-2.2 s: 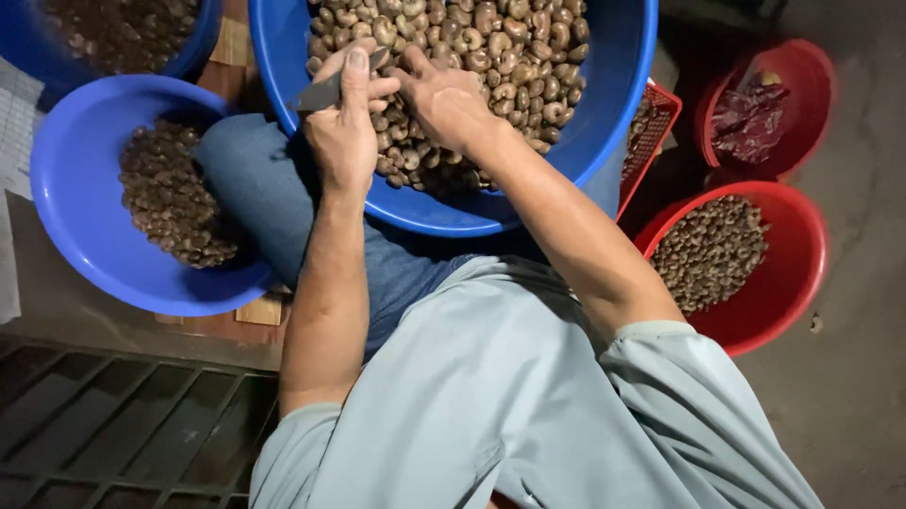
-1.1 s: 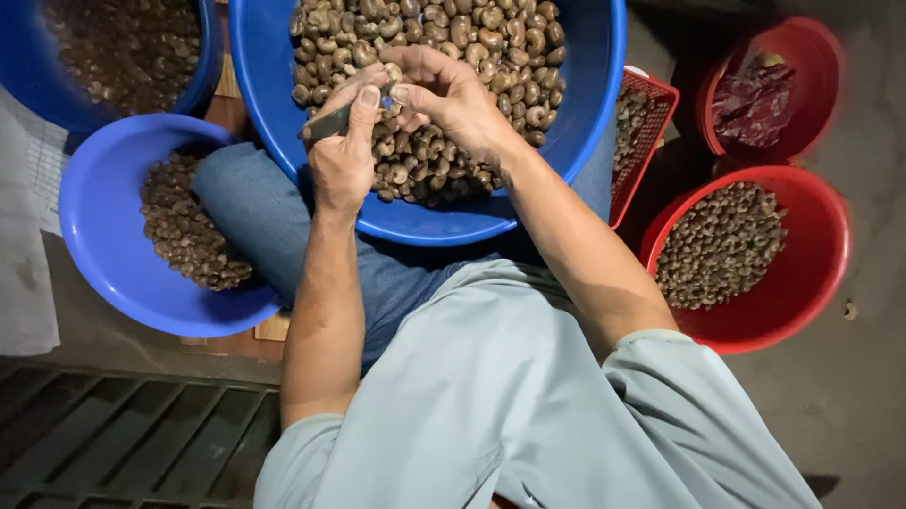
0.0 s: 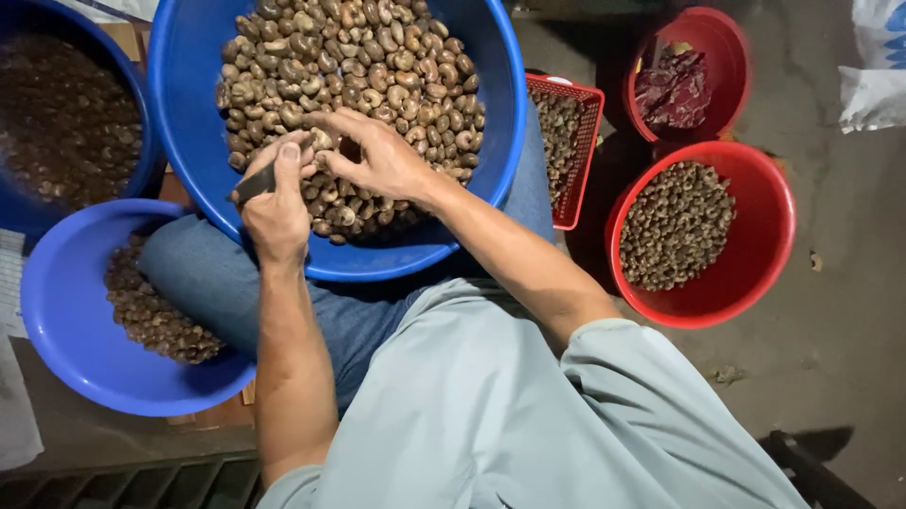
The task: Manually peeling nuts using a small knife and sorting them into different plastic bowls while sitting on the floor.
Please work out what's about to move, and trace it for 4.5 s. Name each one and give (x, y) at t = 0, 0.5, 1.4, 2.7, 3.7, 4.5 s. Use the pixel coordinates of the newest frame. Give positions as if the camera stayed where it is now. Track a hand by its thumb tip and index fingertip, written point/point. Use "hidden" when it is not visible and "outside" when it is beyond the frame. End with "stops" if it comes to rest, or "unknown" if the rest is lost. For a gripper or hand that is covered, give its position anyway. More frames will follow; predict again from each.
small dark peeling knife: (263, 180) (271, 181) (270, 177) (254, 179) (237, 179) (259, 181)
left hand: (289, 145)/(302, 133) (303, 146)/(310, 135) (300, 151)/(303, 131) (280, 143)/(285, 125) (249, 148)/(265, 129) (288, 151)/(297, 134)
right hand: (323, 156)/(308, 116) (324, 154)/(307, 112) (331, 153)/(316, 113) (415, 90)/(390, 85) (363, 150)/(334, 133) (331, 142)/(311, 131)

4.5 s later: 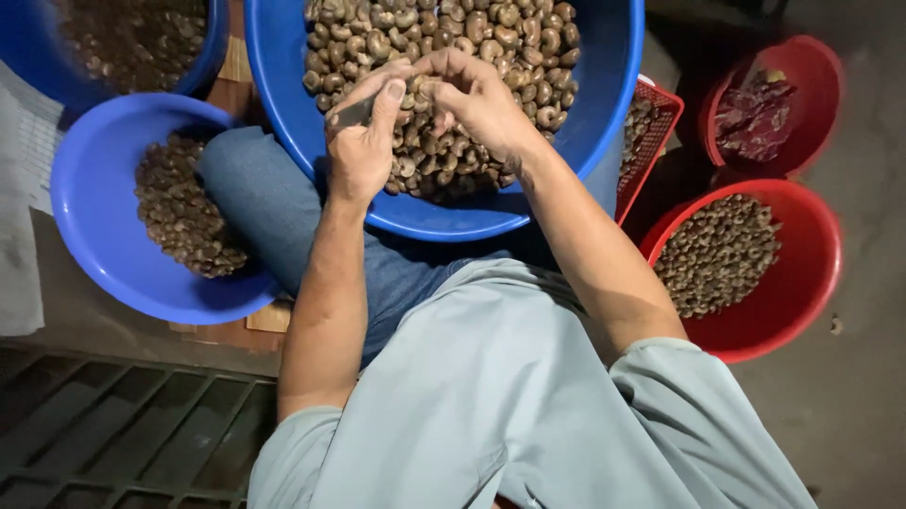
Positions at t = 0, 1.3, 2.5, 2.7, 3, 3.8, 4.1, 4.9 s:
left hand: (398, 86)/(409, 71) (404, 96)/(418, 80) (390, 79)/(396, 65) (384, 80)/(388, 62) (382, 90)/(384, 73) (403, 99)/(403, 76) (411, 103)/(419, 84) (407, 103)/(415, 86)
right hand: (432, 90)/(413, 73) (430, 101)/(424, 69) (670, 137)/(692, 113) (659, 81)/(667, 55) (460, 104)/(441, 66) (442, 78)/(437, 66) (425, 100)/(422, 61) (426, 109)/(424, 66)

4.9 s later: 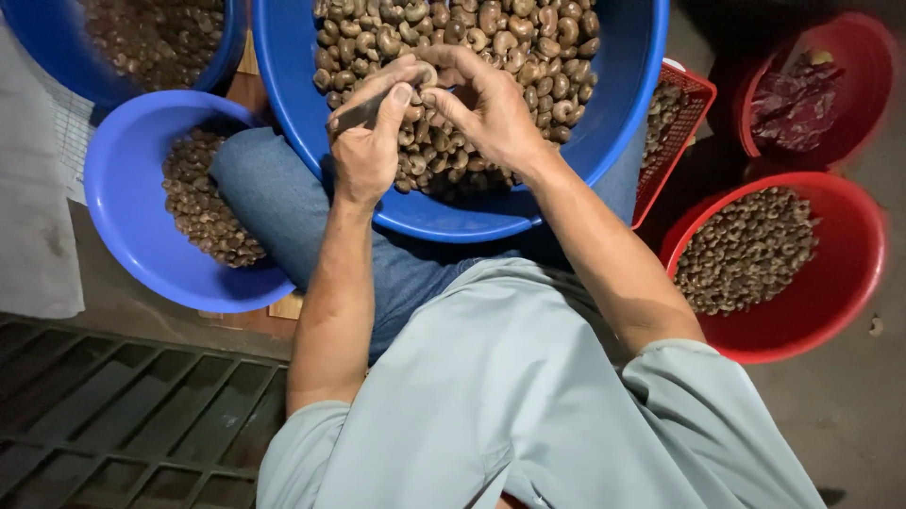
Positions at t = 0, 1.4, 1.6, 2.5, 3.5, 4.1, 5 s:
left hand: (406, 93)/(414, 75) (412, 82)/(420, 66) (402, 81)/(411, 65) (417, 88)/(425, 69) (410, 96)/(416, 69) (404, 92)/(403, 71) (384, 89)/(382, 68)
right hand: (428, 99)/(424, 51) (432, 98)/(430, 50) (431, 101)/(430, 53) (454, 73)/(425, 64) (489, 59)/(467, 39) (682, 82)/(694, 56) (431, 110)/(429, 76)

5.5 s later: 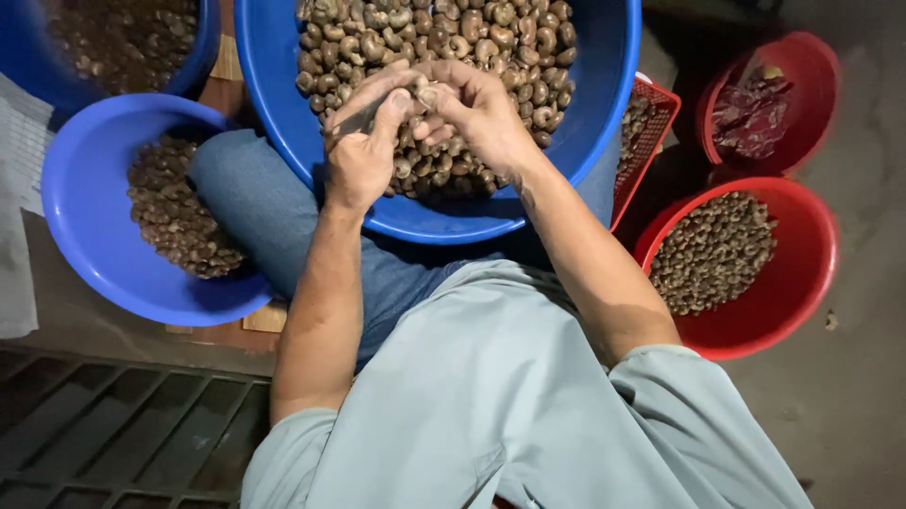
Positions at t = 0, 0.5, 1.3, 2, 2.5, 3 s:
small dark peeling knife: (361, 119) (380, 117) (453, 98) (539, 41) hidden hidden
brown cashew nut: (423, 93) (497, 82) hidden hidden hidden hidden
left hand: (403, 98)/(410, 77) (420, 98)/(432, 83) (444, 112)/(449, 94) (524, 157)/(502, 66) (329, 190)/(301, 173) (309, 166)/(292, 148)
right hand: (428, 93)/(414, 72) (498, 93)/(498, 72) (689, 145)/(682, 133) (550, 42)/(536, 24) outside outside

